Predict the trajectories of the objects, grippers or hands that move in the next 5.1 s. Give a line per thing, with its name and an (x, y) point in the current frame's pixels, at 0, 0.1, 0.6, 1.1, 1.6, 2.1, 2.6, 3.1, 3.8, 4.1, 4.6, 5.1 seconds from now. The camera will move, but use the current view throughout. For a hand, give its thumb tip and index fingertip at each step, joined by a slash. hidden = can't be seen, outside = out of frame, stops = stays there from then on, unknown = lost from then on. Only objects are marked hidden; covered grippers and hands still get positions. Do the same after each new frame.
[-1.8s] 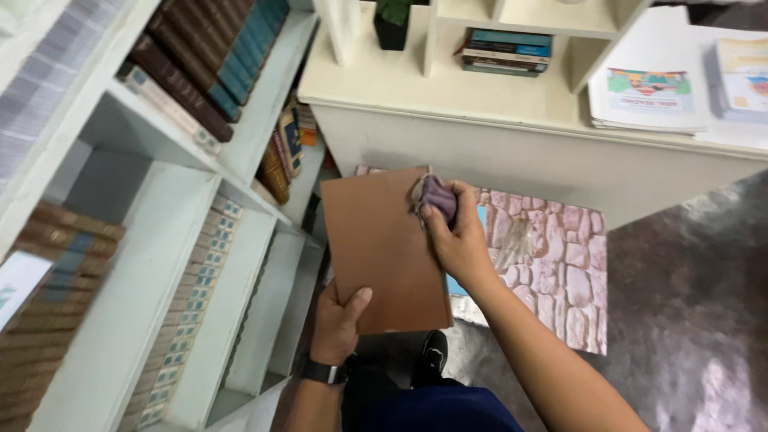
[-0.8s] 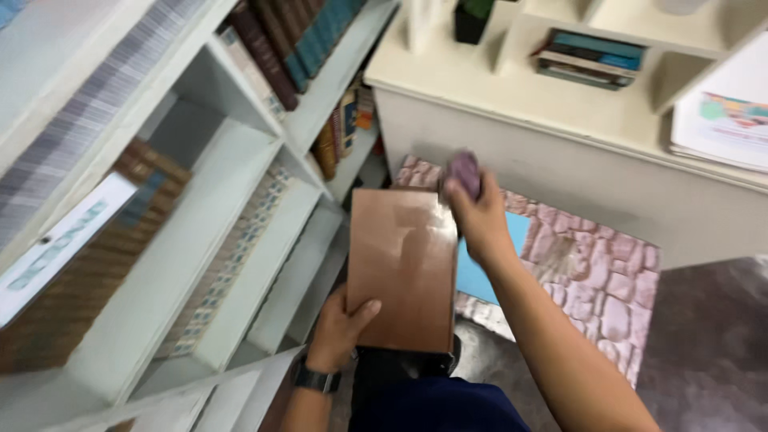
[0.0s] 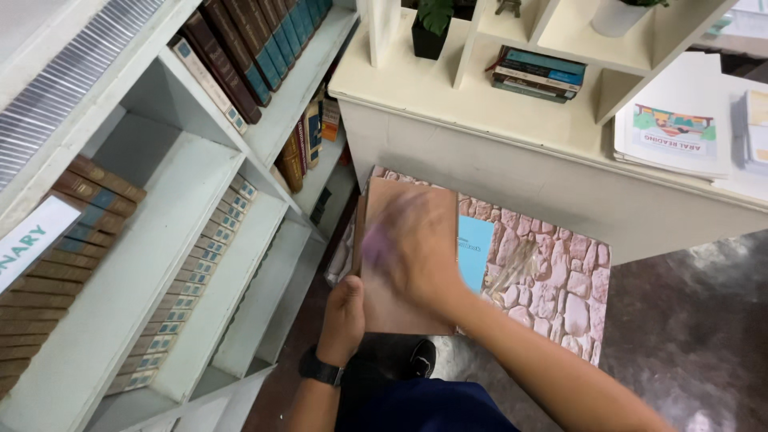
purple-gray cleaning cloth: (382, 244) (373, 269) (376, 299) (385, 202) (419, 213) (409, 269) (367, 303) (348, 308) (378, 234) (391, 239) (379, 254) (384, 256)
brown book with blue-banded spine: (409, 256) (411, 255) (378, 250) (400, 273) (378, 264) (350, 231) (347, 245) (372, 248) (351, 269) (381, 282) (375, 261) (362, 254)
left hand: (352, 288)/(353, 315) (348, 291)/(382, 297) (308, 289)/(358, 275) (378, 313)/(375, 295) (350, 302)/(351, 270) (347, 280)/(357, 255) (335, 259)/(349, 247) (319, 269)/(364, 249) (321, 264)/(361, 250) (359, 273)/(370, 258) (348, 253)/(373, 242) (353, 267)/(355, 255)
right hand: (382, 262)/(398, 216) (375, 298)/(360, 255) (383, 329)/(358, 316) (390, 219)/(388, 192) (418, 205)/(416, 219) (403, 279)/(404, 270) (366, 323)/(366, 292) (358, 330)/(334, 284) (382, 295)/(375, 261) (389, 246)/(399, 221) (372, 301)/(362, 268) (397, 284)/(384, 261)

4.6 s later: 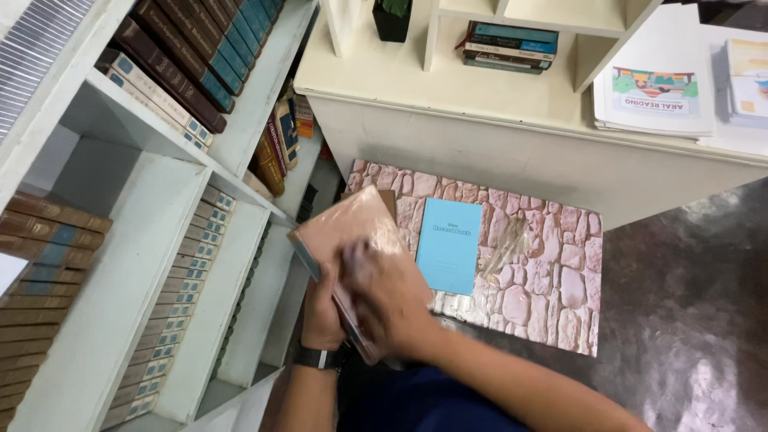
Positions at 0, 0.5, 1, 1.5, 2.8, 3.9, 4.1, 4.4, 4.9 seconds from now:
purple-gray cleaning cloth: (356, 262) (364, 261) (331, 311) (349, 316) (313, 421) outside outside outside outside
brown book with blue-banded spine: (356, 266) (343, 259) (345, 298) (277, 387) outside outside outside outside outside
left hand: (326, 263)/(353, 246) (336, 274)/(337, 261) (352, 346)/(352, 330) (261, 399)/(270, 383) outside outside outside outside outside
right hand: (355, 311)/(340, 279) (381, 289)/(366, 265) (368, 320)/(325, 314) (348, 315)/(339, 291) (272, 425)/(284, 415) outside outside outside outside

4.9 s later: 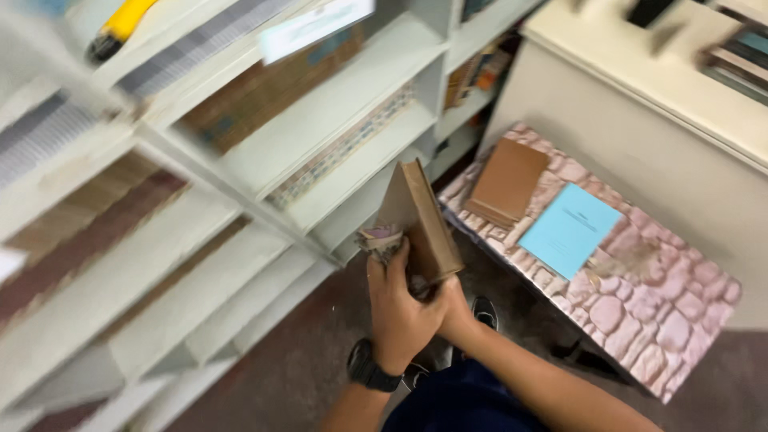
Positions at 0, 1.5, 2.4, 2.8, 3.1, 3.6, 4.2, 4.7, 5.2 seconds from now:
purple-gray cleaning cloth: (382, 239) (357, 131) (406, 122) (528, 179) (577, 207) (571, 212) (577, 148) (476, 175) (412, 227)
brown book with blue-banded spine: (416, 224) (367, 14) (367, 28) stops
brown book with green-banded spine: (510, 180) (510, 180) (510, 180) (510, 180) (513, 180) (498, 187) (513, 188) (491, 190) (430, 241)
left hand: (450, 286)/(407, 245) (369, 146)/(368, 141) (410, 133)/(406, 131) (520, 174)/(514, 173) (505, 187)/(480, 182) (491, 195)/(468, 201) (503, 202)/(494, 196) (483, 232)/(477, 208) (424, 306)/(416, 268)
right hand: (409, 285)/(405, 255) (358, 43)/(359, 32) (425, 110)/(427, 132) (525, 196)/(529, 186) (581, 216)/(584, 214) (584, 219)/(580, 218) (577, 165)/(569, 140) (474, 230)/(478, 178) (431, 271)/(408, 241)

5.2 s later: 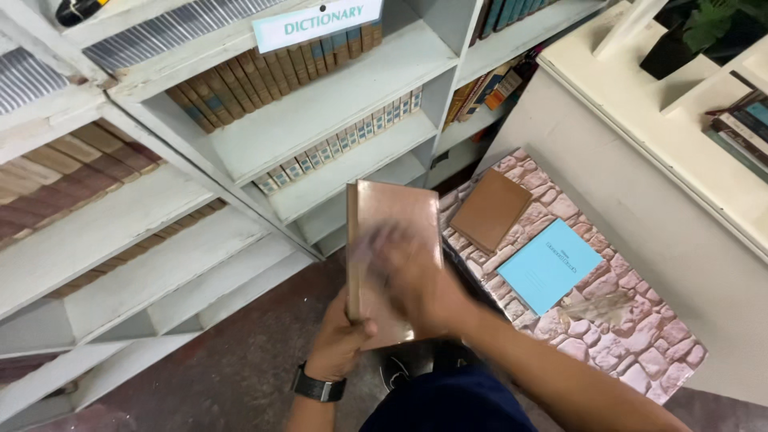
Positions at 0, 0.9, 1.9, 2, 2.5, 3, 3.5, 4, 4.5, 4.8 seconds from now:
purple-gray cleaning cloth: (378, 246) (403, 248) (403, 296) (409, 268) (396, 294) (301, 321) (301, 290) (316, 333) (300, 317) (292, 349)
brown book with green-banded spine: (396, 262) (354, 283) (320, 277) (358, 298) (320, 284) (269, 313) (329, 326) (306, 317) (331, 323) (325, 322)
left hand: (374, 330)/(378, 286) (344, 352)/(339, 307) (312, 351)/(309, 310) (334, 367)/(337, 319) (313, 348)/(315, 307) (263, 321)/(306, 299) (285, 323)/(318, 294) (282, 330)/(310, 298) (277, 325)/(302, 288) (286, 344)/(296, 300)
right hand: (390, 293)/(371, 260) (407, 245)/(404, 253) (405, 284)/(394, 260) (412, 245)/(417, 234) (380, 297)/(381, 277) (322, 387)/(317, 326) (306, 300)/(289, 261) (334, 355)/(316, 313) (312, 338)/(293, 299) (311, 367)/(300, 309)

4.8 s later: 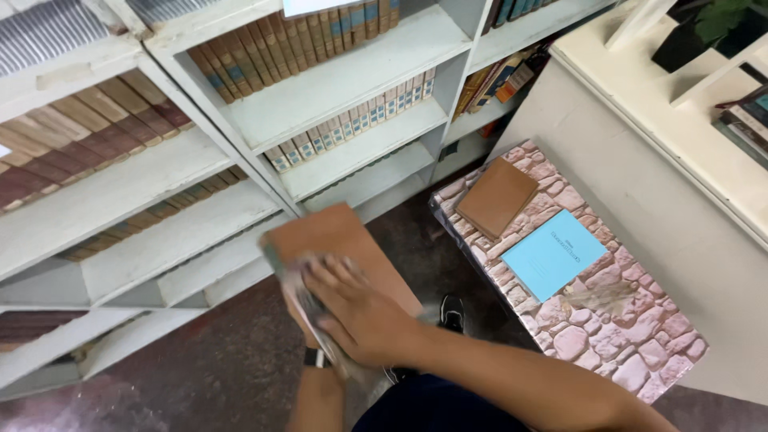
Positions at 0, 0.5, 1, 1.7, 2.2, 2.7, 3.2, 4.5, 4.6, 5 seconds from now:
purple-gray cleaning cloth: (310, 300) (387, 225) (381, 255) (387, 294) (380, 306) (402, 222) (369, 246) (400, 289) (374, 314) (383, 305)
brown book with green-banded spine: (340, 282) (368, 300) (363, 304) (339, 275) (334, 277) (334, 261) (348, 281) (353, 260) (355, 254) (363, 250)
left hand: (302, 302)/(313, 260) (294, 280)/(339, 277) (332, 310)/(343, 291) (313, 295)/(314, 294) (306, 287)/(308, 277) (337, 315)/(325, 311) (339, 328)/(338, 281) (325, 282)/(343, 264) (327, 279)/(339, 263) (352, 248)/(352, 263)
right hand: (327, 318)/(318, 264) (393, 209)/(390, 193) (384, 237)/(380, 243) (390, 297)/(382, 281) (396, 299)/(378, 294) (424, 228)/(406, 210) (395, 264)/(362, 259) (385, 304)/(380, 283) (395, 315)/(384, 272) (434, 280)/(438, 234)

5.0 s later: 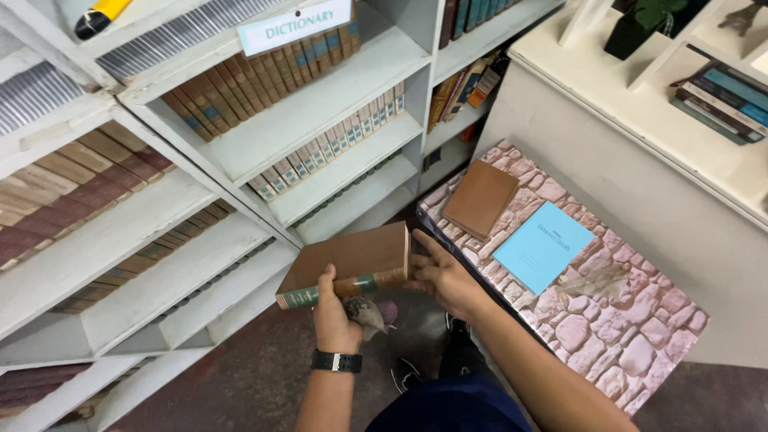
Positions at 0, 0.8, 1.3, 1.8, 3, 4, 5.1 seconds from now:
purple-gray cleaning cloth: (371, 314) (372, 271) (373, 241) (336, 187) (311, 142) (509, 226) (551, 251)
brown book with green-banded spine: (346, 264) (360, 243) (411, 186) (407, 75) (371, 24) hidden hidden
brown hardcover book: (479, 198) (479, 198) (479, 198) (479, 198) (479, 198) (479, 198) (454, 204)
left hand: (333, 262)/(338, 278) (386, 275)/(369, 282) (397, 246)/(382, 221) (352, 190)/(347, 178) (324, 148)/(326, 137) (512, 197)/(502, 202) (442, 205)/(439, 209)
right hand: (417, 284)/(418, 239) (390, 320)/(387, 261) (392, 260)/(406, 265) (395, 149)/(409, 145) (367, 50)/(362, 34) (506, 226)/(523, 229) (553, 242)/(551, 248)

